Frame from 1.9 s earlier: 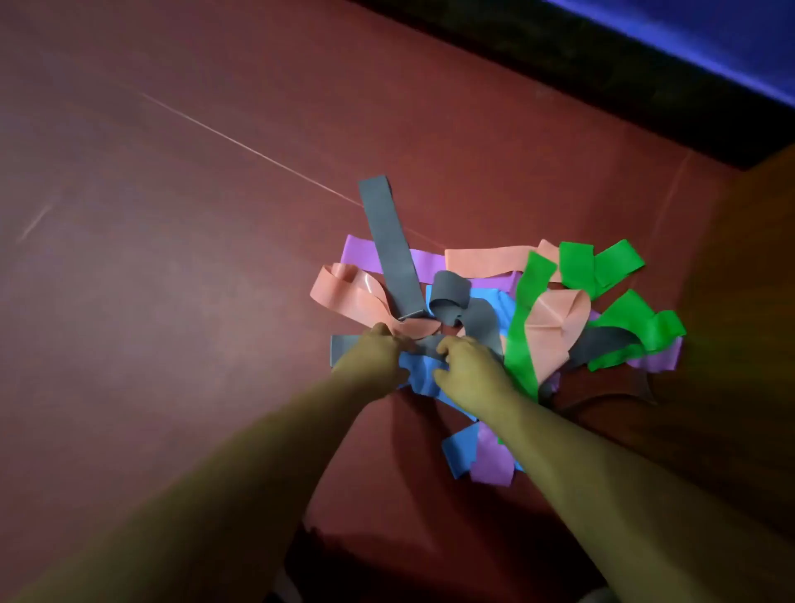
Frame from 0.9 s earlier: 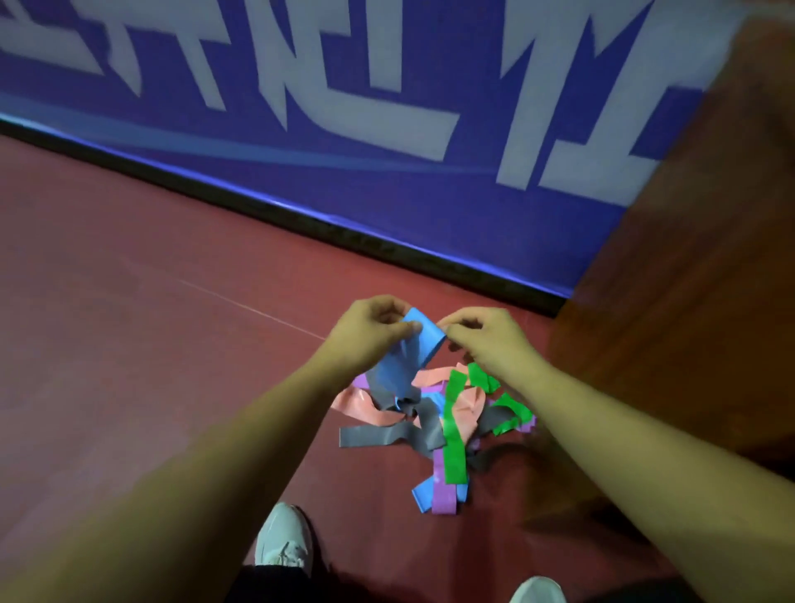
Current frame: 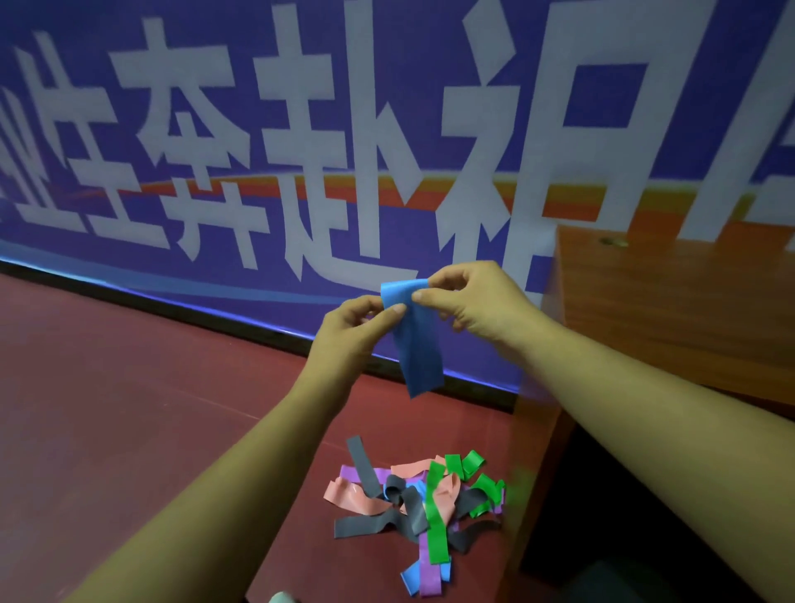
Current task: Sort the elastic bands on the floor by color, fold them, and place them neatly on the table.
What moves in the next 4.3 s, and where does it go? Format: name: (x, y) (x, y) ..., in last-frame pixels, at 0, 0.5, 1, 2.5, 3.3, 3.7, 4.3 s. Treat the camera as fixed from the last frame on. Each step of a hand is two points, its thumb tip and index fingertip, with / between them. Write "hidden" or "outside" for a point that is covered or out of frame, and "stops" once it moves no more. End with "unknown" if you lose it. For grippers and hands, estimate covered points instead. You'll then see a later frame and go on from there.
blue elastic band: (415, 336) (432, 310) (435, 313) (476, 314) (646, 280) (627, 307) (614, 311)
left hand: (404, 305)/(405, 307) (425, 257)/(417, 267) (457, 304)/(471, 309) (493, 362)/(501, 347) (648, 307)/(617, 279) (640, 327)/(619, 309) (634, 326)/(635, 323)
right hand: (414, 294)/(418, 297) (429, 243)/(430, 257) (430, 234)/(433, 254) (478, 264)/(483, 262) (647, 241)/(650, 237) (619, 284)/(624, 274) (604, 289)/(608, 280)

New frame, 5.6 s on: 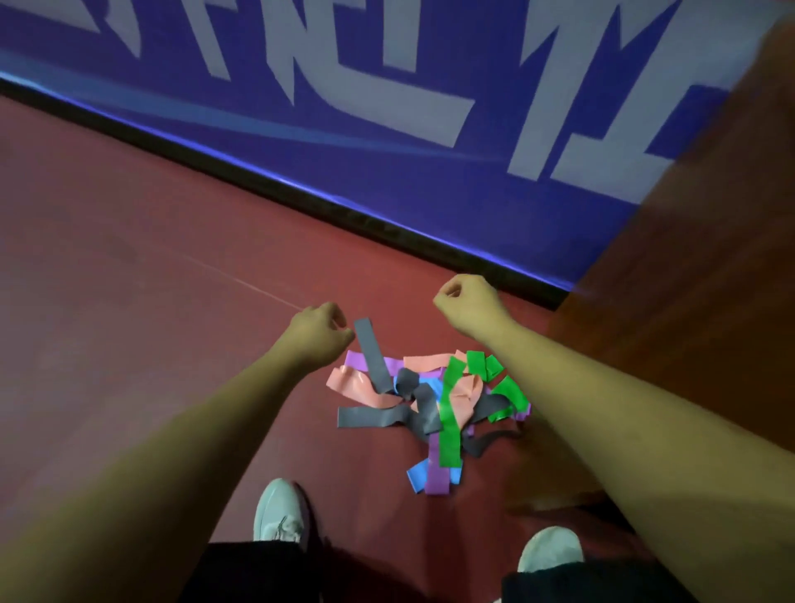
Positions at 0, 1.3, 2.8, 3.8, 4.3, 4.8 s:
gray elastic band: (373, 356) (370, 344) (581, 289) (472, 256) (470, 286) (590, 431)
left hand: (346, 329)/(342, 327) (378, 386)/(364, 383) (768, 422)/(673, 420) unknown
right hand: (438, 299)/(438, 303) (390, 370)/(386, 370) unknown

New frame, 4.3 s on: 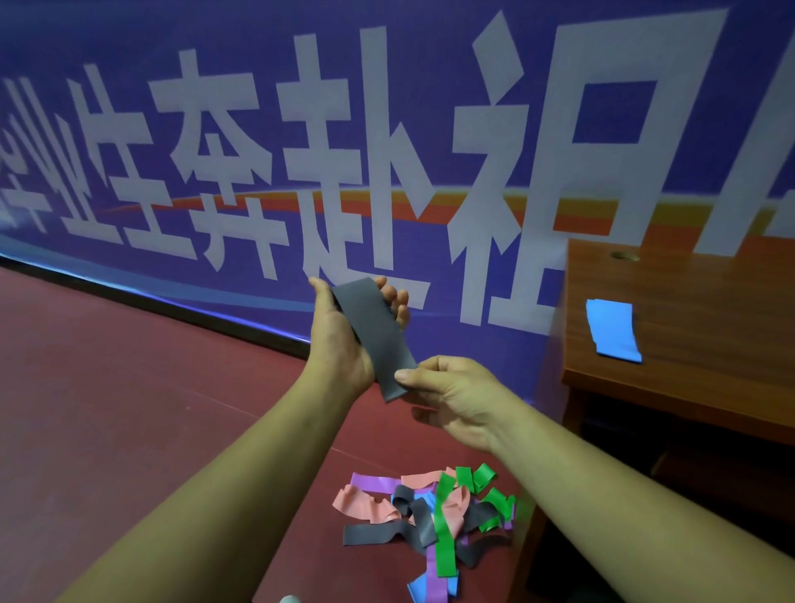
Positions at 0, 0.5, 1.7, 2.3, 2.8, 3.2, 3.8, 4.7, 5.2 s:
gray elastic band: (375, 336) (401, 361) (668, 314) (708, 342) (696, 344) (689, 340) stops
left hand: (318, 270)/(389, 283) (386, 269)/(443, 320) (648, 338)/(654, 341) (716, 363)/(703, 351) (710, 358)/(720, 353) (683, 333)/(685, 317) (384, 325)/(377, 320) (366, 468)/(364, 471) (390, 496)/(389, 502)
right hand: (393, 380)/(414, 375) (436, 295)/(441, 286) (679, 260)/(678, 263) (689, 301)/(691, 304) (667, 313)/(674, 312) (678, 287)/(676, 290) (457, 288)/(460, 296) (423, 455)/(426, 461) (423, 489)/(426, 494)

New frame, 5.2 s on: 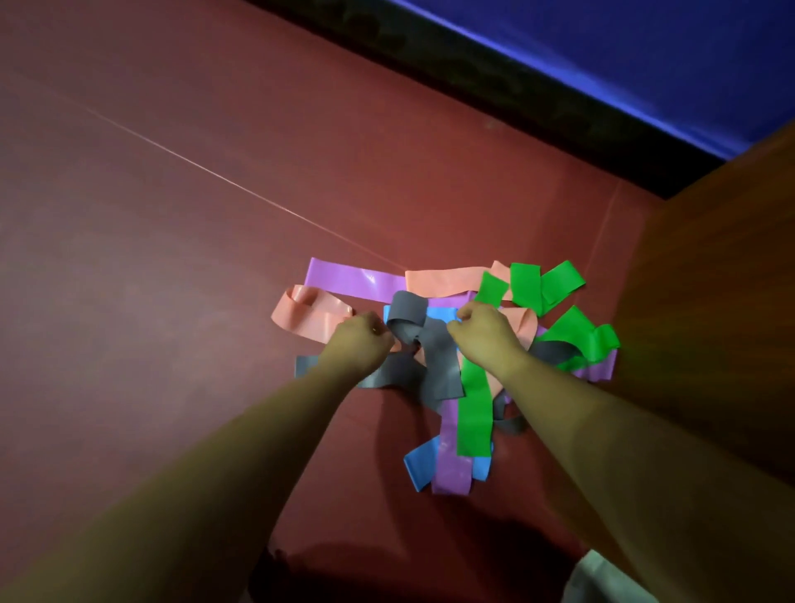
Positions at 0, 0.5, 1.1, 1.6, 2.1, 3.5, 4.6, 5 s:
gray elastic band: (431, 339) (427, 329) (619, 286) hidden hidden hidden hidden hidden
left hand: (383, 335)/(381, 343) (417, 333)/(410, 330) unknown
right hand: (453, 322)/(456, 324) (441, 334)/(444, 328) unknown

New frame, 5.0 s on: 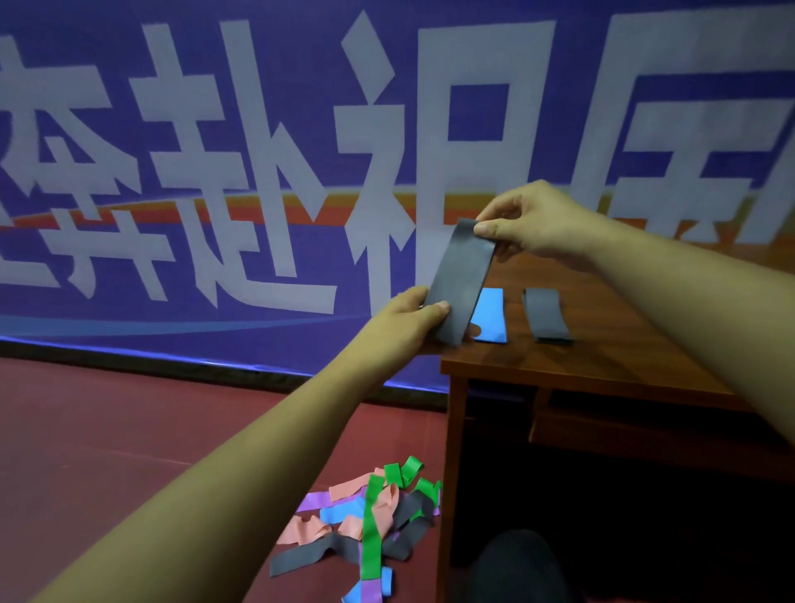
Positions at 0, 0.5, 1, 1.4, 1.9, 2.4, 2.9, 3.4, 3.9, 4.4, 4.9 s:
gray elastic band: (460, 281) (561, 289) (550, 310) (549, 315) (549, 303) stops
gray elastic band: (318, 550) (318, 550) (318, 550) (318, 550) (318, 550) (318, 550) (318, 550) (318, 550) (313, 560) (305, 509) (295, 414)
left hand: (444, 306)/(455, 302) (545, 313)/(538, 295) (558, 325)/(544, 327) (554, 326)/(557, 322) (527, 299)/(524, 292) (287, 332)/(281, 338) (236, 447)/(233, 452) (266, 512)/(265, 515) (283, 559)/(266, 559) (273, 503)/(268, 501) (250, 415)/(245, 414)
right hand: (475, 227)/(472, 229) (574, 247)/(571, 248) (542, 281)/(543, 283) (539, 292)/(542, 290) (548, 264)/(545, 266) (359, 282)/(368, 280) (311, 401)/(318, 403) (325, 487)/(326, 487) (329, 543)/(332, 534) (320, 511)/(323, 506) (291, 409)/(293, 405)

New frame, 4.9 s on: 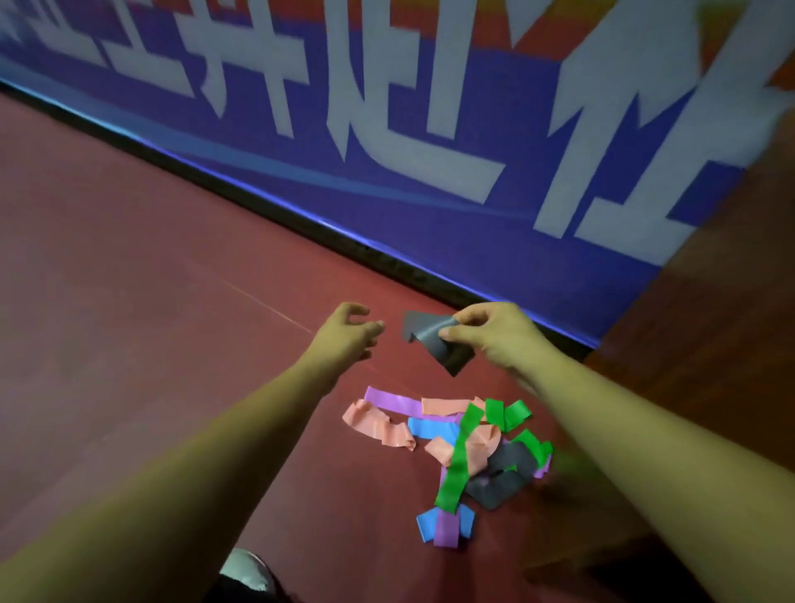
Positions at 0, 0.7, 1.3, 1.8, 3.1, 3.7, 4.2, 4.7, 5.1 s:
gray elastic band: (437, 339) (528, 337) (706, 305) (725, 351) outside outside outside outside outside
left hand: (380, 322)/(373, 316) (561, 276)/(562, 270) unknown
right hand: (440, 337)/(445, 332) (630, 277)/(628, 277) unknown

